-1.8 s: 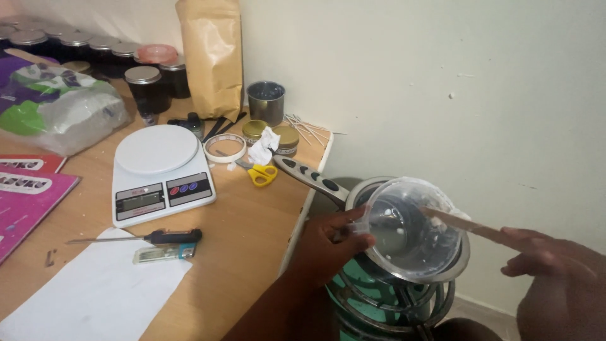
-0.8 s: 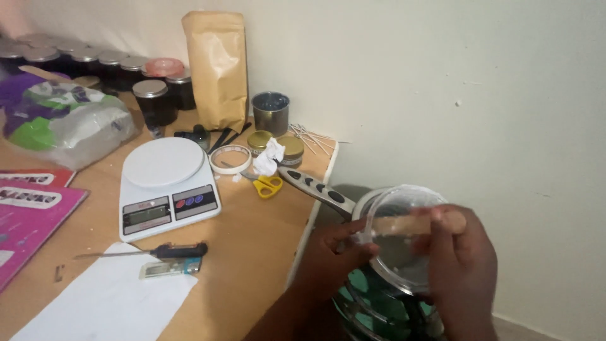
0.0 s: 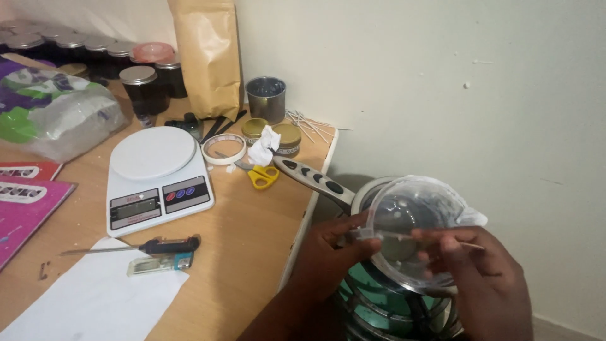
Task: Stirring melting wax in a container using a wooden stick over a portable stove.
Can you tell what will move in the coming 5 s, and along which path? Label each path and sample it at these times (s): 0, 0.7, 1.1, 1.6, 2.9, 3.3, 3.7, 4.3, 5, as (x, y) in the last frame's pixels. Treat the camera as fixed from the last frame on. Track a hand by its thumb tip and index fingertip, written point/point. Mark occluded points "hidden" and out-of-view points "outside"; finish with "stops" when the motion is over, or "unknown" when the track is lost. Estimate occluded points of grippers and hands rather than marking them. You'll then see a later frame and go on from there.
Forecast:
flat wooden stirring stick: (431, 241) (429, 251) (426, 247) (446, 230) (473, 248) (467, 247) (453, 250) (473, 256) (443, 260)
right hand: (448, 231)/(426, 244) (438, 243)/(426, 249) (450, 249)/(457, 230) (475, 240)/(455, 223) (503, 237)/(477, 237) (494, 236)/(468, 237) (480, 241)/(457, 239) (499, 270)/(480, 259) (460, 263)/(465, 249)

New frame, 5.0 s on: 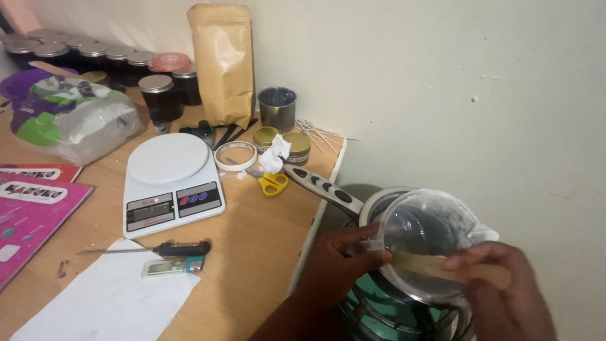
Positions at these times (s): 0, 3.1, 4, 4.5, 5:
flat wooden stirring stick: (450, 269) (548, 232) (441, 225) (451, 231) (436, 227)
right hand: (467, 272)/(471, 258) outside (465, 213)/(459, 220) (453, 257)/(451, 223) (455, 251)/(439, 235)

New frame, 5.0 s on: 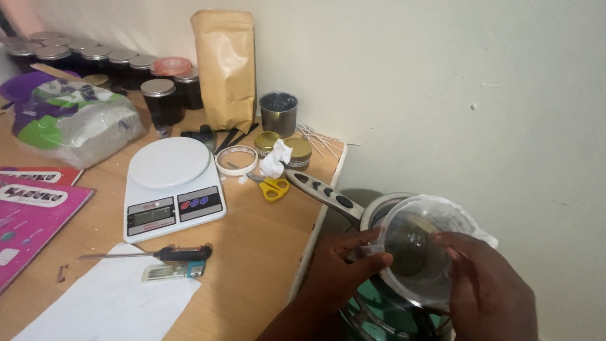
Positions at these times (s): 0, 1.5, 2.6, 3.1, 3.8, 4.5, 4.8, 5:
flat wooden stirring stick: (437, 233) (441, 253) (448, 253) (456, 254) (455, 244) (454, 243) (471, 236) (490, 214)
right hand: (457, 257)/(440, 241) (468, 243)/(452, 241) (468, 252)/(453, 241) (476, 250)/(464, 243) (479, 246)/(466, 236) (479, 245)/(465, 237) (522, 251)/(507, 249) (531, 198)/(514, 201)

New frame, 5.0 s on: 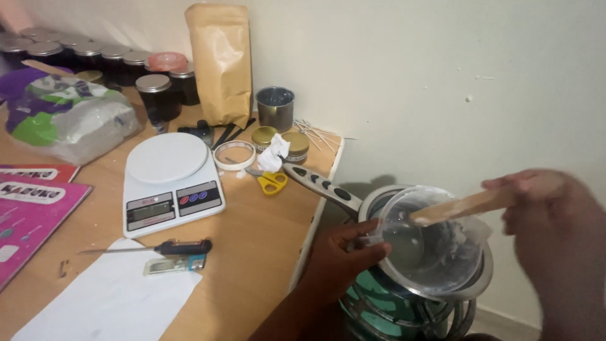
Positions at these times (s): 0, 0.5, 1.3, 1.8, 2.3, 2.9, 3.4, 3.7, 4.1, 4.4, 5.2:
flat wooden stirring stick: (485, 202) (496, 200) (510, 191) (521, 211) (532, 231) (427, 238) (438, 235) (423, 246) (456, 246) (424, 255) (447, 243)
right hand: (524, 185)/(508, 189) (539, 184)/(540, 189) (583, 174)/(561, 161) unknown

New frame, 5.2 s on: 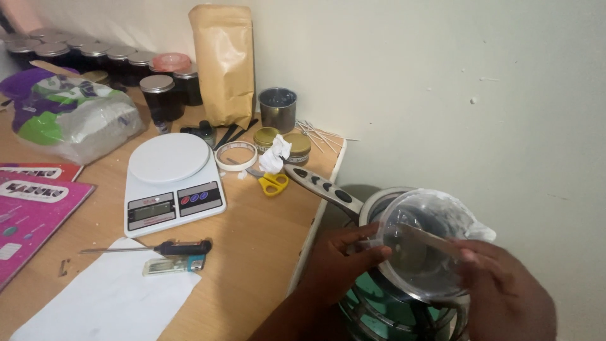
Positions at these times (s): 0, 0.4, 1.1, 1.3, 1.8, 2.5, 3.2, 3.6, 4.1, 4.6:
right hand: (469, 254)/(453, 244) (469, 255)/(453, 249) (468, 253)/(451, 249) (465, 250)/(449, 250) (465, 251)/(443, 256) (469, 257)/(456, 254) (474, 262)/(459, 255) (477, 258)/(459, 251) (473, 254)/(457, 255) (494, 239)/(484, 253)

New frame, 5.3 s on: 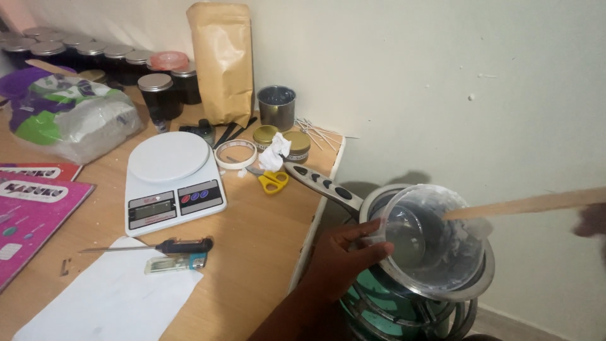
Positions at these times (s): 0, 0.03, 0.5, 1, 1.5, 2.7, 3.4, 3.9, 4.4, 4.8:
flat wooden stirring stick: (530, 204) (532, 205) (532, 218) (531, 233) (440, 249) (433, 245) (434, 253) (440, 234) (442, 246) (431, 249)
left hand: (389, 248)/(384, 220) (389, 248)/(385, 220) (388, 250)/(379, 219) (388, 251)/(385, 224) (386, 250)/(385, 222) (388, 247)/(393, 228) (390, 248)/(384, 222) (382, 237)/(381, 215) (387, 242)/(387, 219) (385, 248)/(384, 225)

